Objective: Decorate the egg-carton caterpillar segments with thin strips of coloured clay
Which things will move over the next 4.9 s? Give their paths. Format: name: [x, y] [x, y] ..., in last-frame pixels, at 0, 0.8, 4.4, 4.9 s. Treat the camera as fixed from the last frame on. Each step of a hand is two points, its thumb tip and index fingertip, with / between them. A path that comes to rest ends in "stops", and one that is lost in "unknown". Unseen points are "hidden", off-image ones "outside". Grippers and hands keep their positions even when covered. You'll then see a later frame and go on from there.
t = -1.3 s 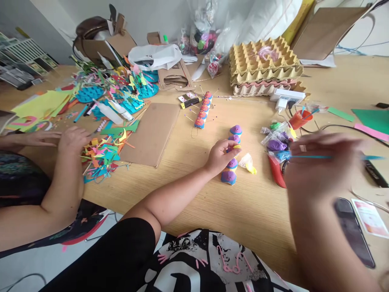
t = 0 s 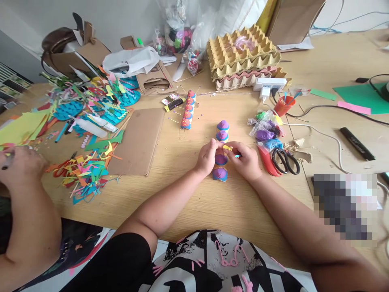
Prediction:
blue sculpting tool: [238, 156] [238, 155] [245, 149] [238, 153]
left hand: [213, 138]/[227, 152] [202, 136]/[226, 142] [207, 139]/[230, 147] [211, 143]/[233, 150]
right hand: [225, 150]/[223, 146] [226, 149]/[227, 153] [228, 147]/[232, 147] [222, 155]/[228, 152]

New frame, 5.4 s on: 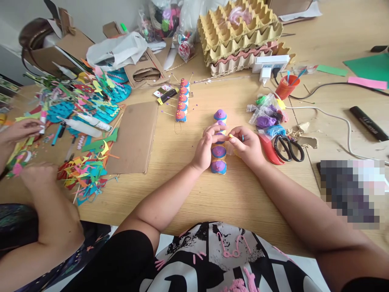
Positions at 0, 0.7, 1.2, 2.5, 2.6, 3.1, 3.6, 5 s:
blue sculpting tool: [243, 139] [237, 144] [242, 139] [240, 140] [238, 142] [236, 143] [237, 143] [244, 140]
small piece of yellow clay: [230, 136] [231, 144] [228, 137] [230, 136] [228, 136] [227, 140] [226, 140] [239, 138]
left hand: [205, 132]/[229, 139] [211, 138]/[234, 143] [203, 131]/[228, 139] [208, 132]/[229, 136] [218, 132]/[228, 137] [223, 133]/[222, 138] [225, 134]/[221, 142] [214, 128]/[221, 140]
right hand: [227, 137]/[230, 138] [219, 146]/[227, 143] [225, 140]/[230, 140] [223, 139]/[233, 144] [221, 141]/[232, 145] [216, 144]/[227, 142] [219, 141]/[221, 137] [227, 136]/[229, 140]

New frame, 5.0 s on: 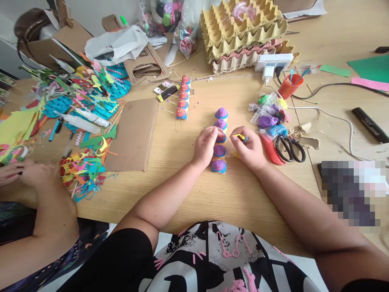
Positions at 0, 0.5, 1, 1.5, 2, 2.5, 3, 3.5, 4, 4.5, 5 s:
blue sculpting tool: [246, 140] [247, 139] [245, 138] [240, 140] [238, 145] [243, 141] [245, 143] [245, 141] [248, 137] stops
small piece of yellow clay: [241, 137] [240, 136] [234, 134] [235, 135] [237, 142] [236, 137] [232, 139] [233, 137] [231, 134] [229, 135] [232, 136]
left hand: [216, 126]/[223, 139] [211, 125]/[222, 137] [217, 127]/[223, 138] [219, 127]/[223, 137] [222, 129]/[223, 138] [218, 126]/[221, 134] [221, 129]/[224, 135] [232, 139]/[231, 137] [226, 134]/[227, 131] [223, 131]/[226, 132] [222, 130]/[223, 132]
right hand: [229, 135]/[231, 139] [229, 134]/[232, 140] [227, 134]/[229, 137] [232, 132]/[234, 139] [227, 139]/[231, 145] [227, 135]/[230, 141] [229, 133]/[229, 148] [233, 132]/[234, 151] [228, 134]/[230, 134] [231, 129]/[231, 144] [230, 130]/[234, 145]

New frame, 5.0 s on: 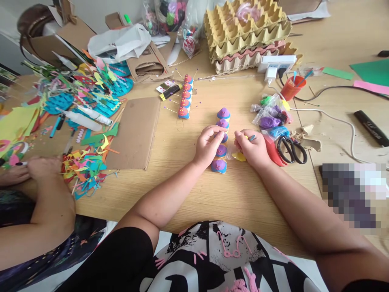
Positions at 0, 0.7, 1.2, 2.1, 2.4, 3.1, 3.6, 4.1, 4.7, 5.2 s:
blue sculpting tool: [252, 138] [250, 136] [245, 144] [247, 141] [248, 140] [249, 138] [249, 138] [247, 140] [246, 140] [259, 133]
left hand: [224, 130]/[226, 131] [224, 130]/[226, 132] [223, 129]/[225, 131] [225, 131]/[227, 131] [233, 138]/[233, 133] [230, 135]/[230, 131] [233, 137]/[230, 130] [234, 138]/[233, 134] stops
right hand: [233, 130]/[236, 145] [230, 131]/[232, 141] [232, 133]/[234, 144] [234, 132]/[232, 142] [236, 130]/[236, 145] [230, 135]/[232, 136] [235, 130]/[233, 140] [235, 131]/[237, 145] [234, 133]/[236, 148] [241, 124]/[239, 132]

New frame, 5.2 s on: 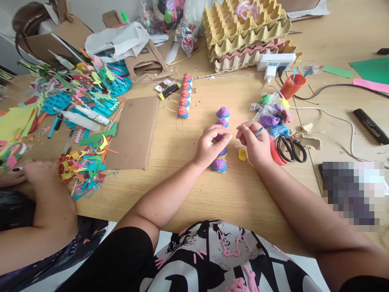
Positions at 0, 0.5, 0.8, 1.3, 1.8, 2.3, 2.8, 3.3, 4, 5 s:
blue sculpting tool: [258, 132] [259, 128] [254, 130] [252, 132] [252, 132] [254, 131] [255, 131] [257, 131] [254, 130] [251, 133]
left hand: [232, 136]/[230, 135] [229, 134]/[229, 130] [231, 135]/[231, 131] [232, 138]/[231, 129] [230, 134]/[229, 133] [225, 130]/[226, 129] [223, 130]/[225, 130] [223, 130]/[225, 130] [224, 130]/[225, 131] [229, 134]/[229, 134]
right hand: [240, 124]/[238, 131] [244, 121]/[242, 135] [236, 128]/[236, 136] [231, 133]/[235, 138] [231, 132]/[231, 138] [233, 128]/[236, 140] [232, 129]/[235, 141] [232, 129]/[235, 142] [232, 130]/[233, 135] [238, 125]/[234, 141]

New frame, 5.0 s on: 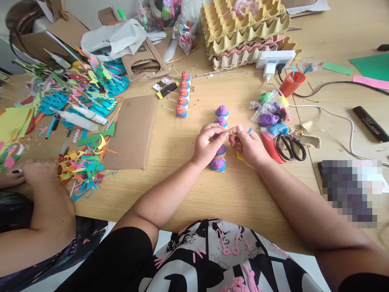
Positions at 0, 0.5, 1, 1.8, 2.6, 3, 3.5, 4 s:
left hand: [228, 132]/[227, 133] [227, 133]/[228, 129] [228, 132]/[227, 133] [222, 127]/[222, 126] [221, 127]/[222, 127] [221, 128]/[222, 128] [223, 129]/[224, 129] [230, 135]/[229, 135]
right hand: [237, 123]/[233, 140] [231, 127]/[234, 138] [229, 131]/[229, 136] [227, 133]/[228, 137] [225, 135]/[228, 140] [228, 131]/[229, 140] [230, 127]/[230, 141] [232, 125]/[231, 144]

